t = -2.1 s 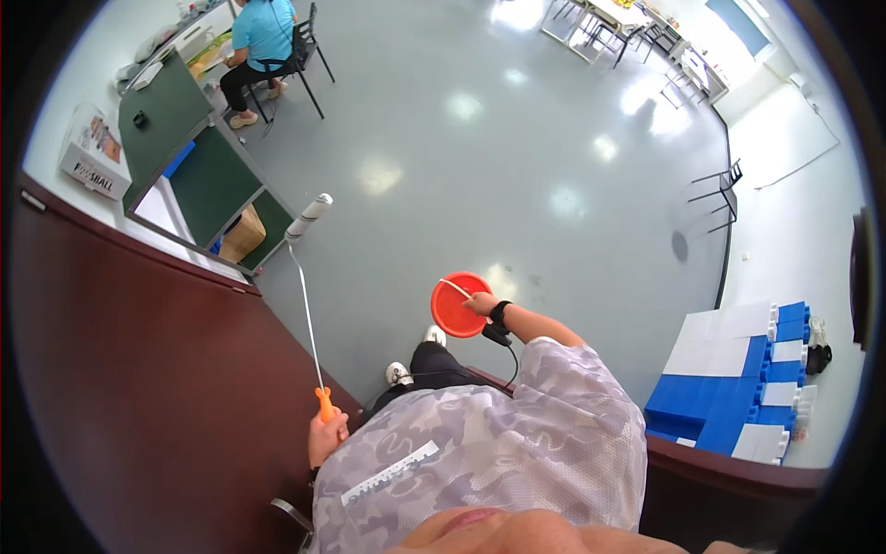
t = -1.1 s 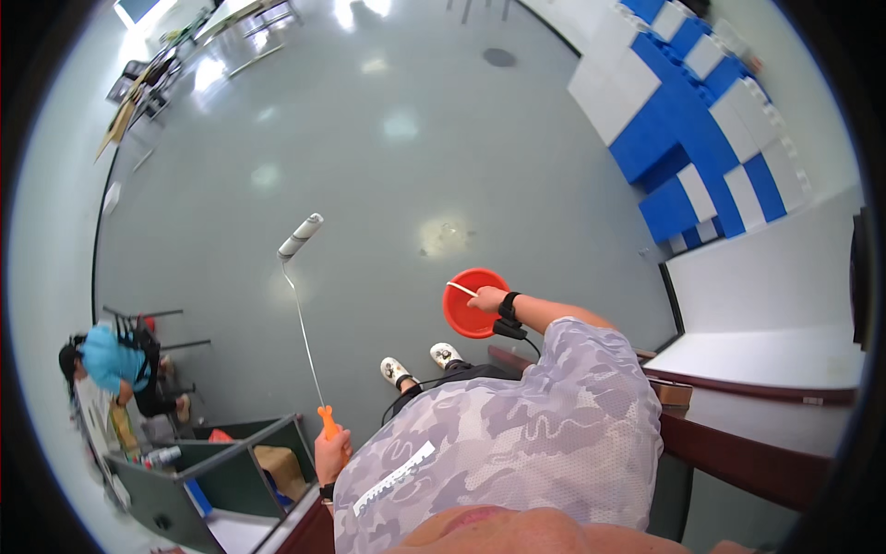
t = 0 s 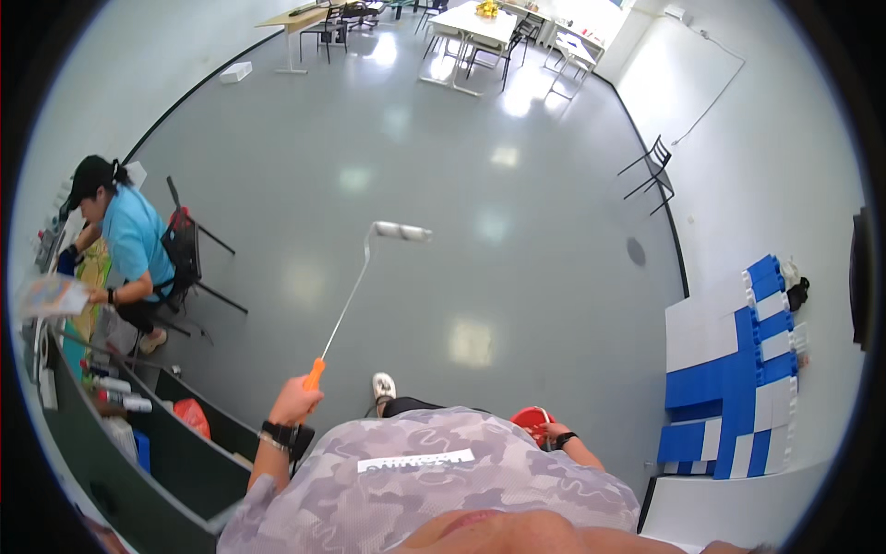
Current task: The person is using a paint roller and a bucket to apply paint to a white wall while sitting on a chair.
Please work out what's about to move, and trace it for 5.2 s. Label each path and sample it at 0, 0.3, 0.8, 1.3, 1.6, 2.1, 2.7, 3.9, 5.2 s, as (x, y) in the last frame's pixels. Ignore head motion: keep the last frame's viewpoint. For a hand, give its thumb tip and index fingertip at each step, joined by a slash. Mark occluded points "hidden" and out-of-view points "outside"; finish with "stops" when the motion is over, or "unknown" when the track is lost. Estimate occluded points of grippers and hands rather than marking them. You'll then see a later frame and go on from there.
paint roller with orange handle: (349, 302) (271, 246) (241, 156) (227, 124) (208, 109) (199, 83) (184, 80) (196, 45) (239, 23)
red bucket with white handle: (532, 424) (466, 327) (378, 213) (339, 155) (308, 114) (279, 87) (258, 64) (242, 49) (262, 44)
left hand: (328, 401)/(323, 401) (261, 330)/(257, 331) (227, 211)/(225, 212) (220, 153)/(218, 155) (209, 128)/(208, 131) (198, 96)/(197, 97) (184, 85)/(183, 86) (190, 50)/(189, 51) (230, 26)/(229, 26)
right hand: (545, 429)/(546, 435) (477, 324)/(482, 332) (383, 206)/(386, 214) (343, 152)/(346, 155) (318, 109)/(318, 112) (284, 84)/(286, 84) (262, 60)/(263, 60) (245, 47)/(245, 47) (263, 43)/(262, 44)

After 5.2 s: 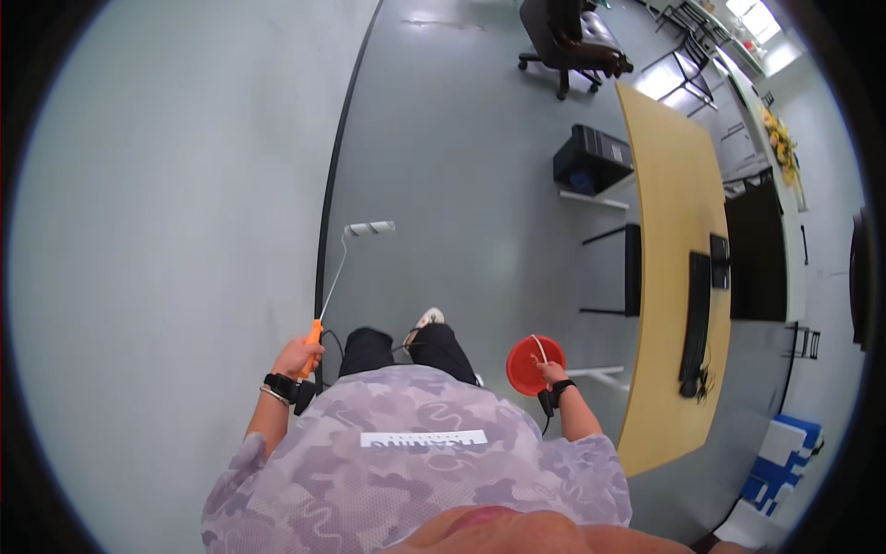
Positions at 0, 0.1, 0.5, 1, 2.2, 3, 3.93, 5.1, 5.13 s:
paint roller with orange handle: (334, 287) (330, 270) (327, 136) (353, 27) outside outside outside outside outside
red bucket with white handle: (534, 364) (537, 335) (502, 172) (469, 30) outside outside outside stops
left hand: (323, 346)/(319, 346) (324, 333)/(320, 334) (310, 179)/(307, 183) (345, 46)/(342, 49) outside outside outside outside outside
right hand: (537, 361)/(538, 367) (540, 337)/(541, 343) (510, 180)/(513, 189) (473, 38)/(477, 44) outside outside outside outside outside

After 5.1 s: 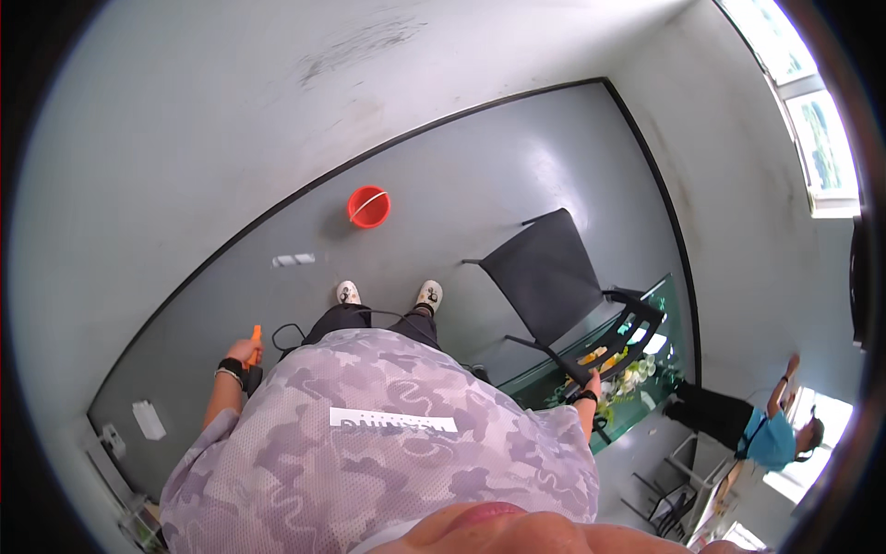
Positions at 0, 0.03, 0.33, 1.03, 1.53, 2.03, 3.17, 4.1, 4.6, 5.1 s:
paint roller with orange handle: (264, 302) (266, 304) (285, 311) (268, 307) (255, 341) (250, 305) (246, 242) (308, 284) (333, 244) (340, 235)
black chair with slatted back: (565, 295) (566, 293) (567, 290) (519, 291) (486, 310) (482, 308) (428, 264) stops
left hand: (260, 347)/(259, 352) (263, 347)/(261, 352) (283, 362)/(281, 365) (266, 350)/(264, 353) (258, 382)/(256, 384) (245, 356)/(243, 357) (215, 290)/(213, 294) (339, 337)/(338, 341) (350, 294)/(349, 296) (353, 292)/(352, 293)
right hand: (594, 365)/(588, 370) (594, 365)/(588, 369) (586, 369)/(588, 361) (522, 368)/(524, 362) (480, 404)/(483, 394) (477, 392)/(469, 386) (401, 186)/(398, 191) outside (428, 197)/(433, 197) (425, 191)/(422, 191)

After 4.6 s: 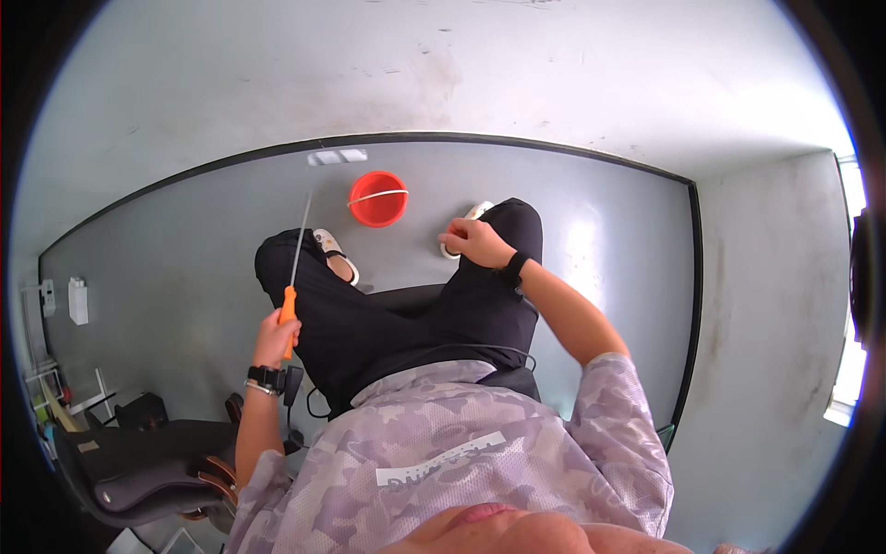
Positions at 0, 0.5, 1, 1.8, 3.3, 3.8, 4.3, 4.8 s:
paint roller with orange handle: (300, 242) (314, 235) (311, 236) (308, 234) (326, 266) (348, 240) (358, 238) (343, 240)
left hand: (297, 320)/(294, 321) (302, 317)/(300, 316) (299, 323)/(300, 324) (298, 315)/(298, 318) (309, 332)/(299, 325) (339, 278)/(336, 274) (345, 288)/(341, 281) (336, 296)/(327, 291)
right hand: (451, 239)/(457, 241) (450, 228)/(446, 225) outside/(497, 3) (446, 74)/(451, 92) (434, 229)/(432, 233) (437, 232)/(436, 236) (429, 234)/(428, 239) (428, 234)/(427, 238)

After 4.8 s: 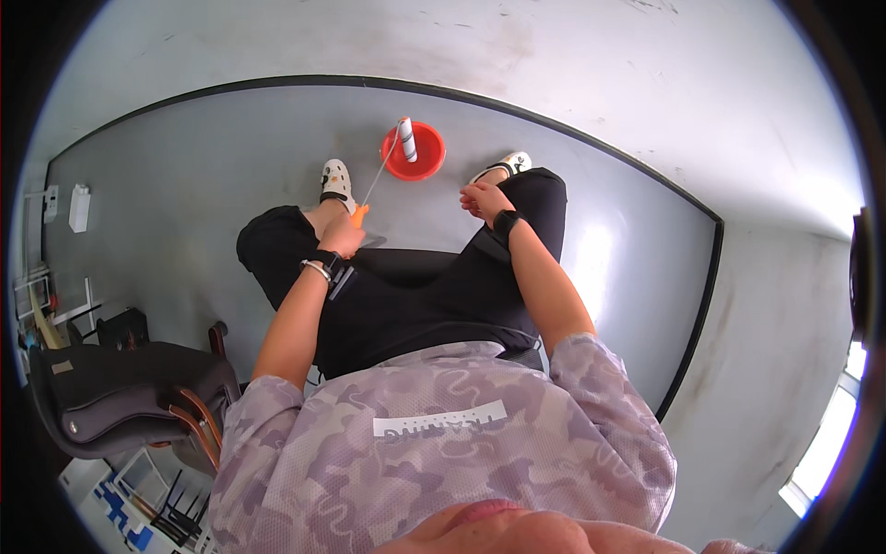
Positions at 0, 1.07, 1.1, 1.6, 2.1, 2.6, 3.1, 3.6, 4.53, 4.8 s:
paint roller with orange handle: (377, 177) (376, 187) (374, 190) (381, 190) (384, 186) (450, 100) (480, 117) (392, 63) (398, 73) (338, 54)
left hand: (357, 232)/(349, 226) (381, 232)/(377, 235) (379, 231)/(376, 236) (378, 231)/(374, 233) (367, 241)/(365, 241) (429, 178)/(429, 174) (473, 150)/(467, 151) (340, 140)/(359, 134) (349, 107)/(363, 114) (279, 118)/(304, 116)
right hand: (465, 189)/(463, 193) (483, 202)/(481, 207) (480, 210)/(477, 214) (477, 218)/(474, 221) (468, 218)/(465, 221) (459, 217)/(457, 219) (465, 212)/(462, 215) (471, 218)/(466, 220) (458, 211)/(455, 213) (468, 204)/(462, 206)

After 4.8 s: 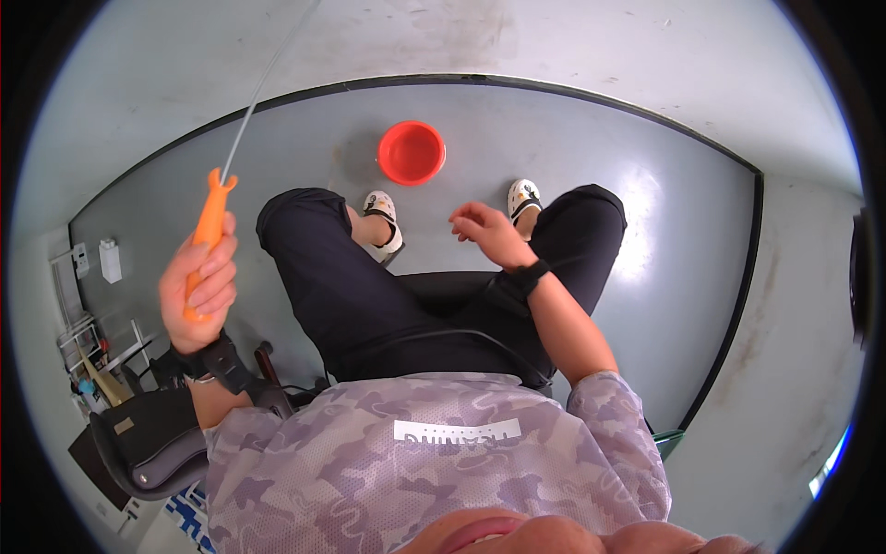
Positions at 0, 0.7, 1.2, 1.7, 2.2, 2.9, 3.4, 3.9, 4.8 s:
paint roller with orange handle: (238, 138) (386, 109) (271, 140) (372, 117) (189, 183) (348, 117) (227, 146) (201, 155) (183, 81)
left hand: (206, 240)/(231, 222) (369, 143)/(373, 144) (251, 227)/(268, 212) (375, 142)/(371, 145) (190, 272)/(205, 249) (355, 142)/(351, 146) (210, 225)/(224, 211) (214, 266)/(221, 244) (220, 151)/(238, 144)
right hand: (462, 220)/(457, 220) (504, 158)/(499, 163) (487, 161)/(482, 166) (483, 158)/(478, 163) (479, 160)/(474, 165) (479, 161)/(475, 166) (476, 160)/(471, 165) (477, 162)/(471, 167) (479, 156)/(476, 159)

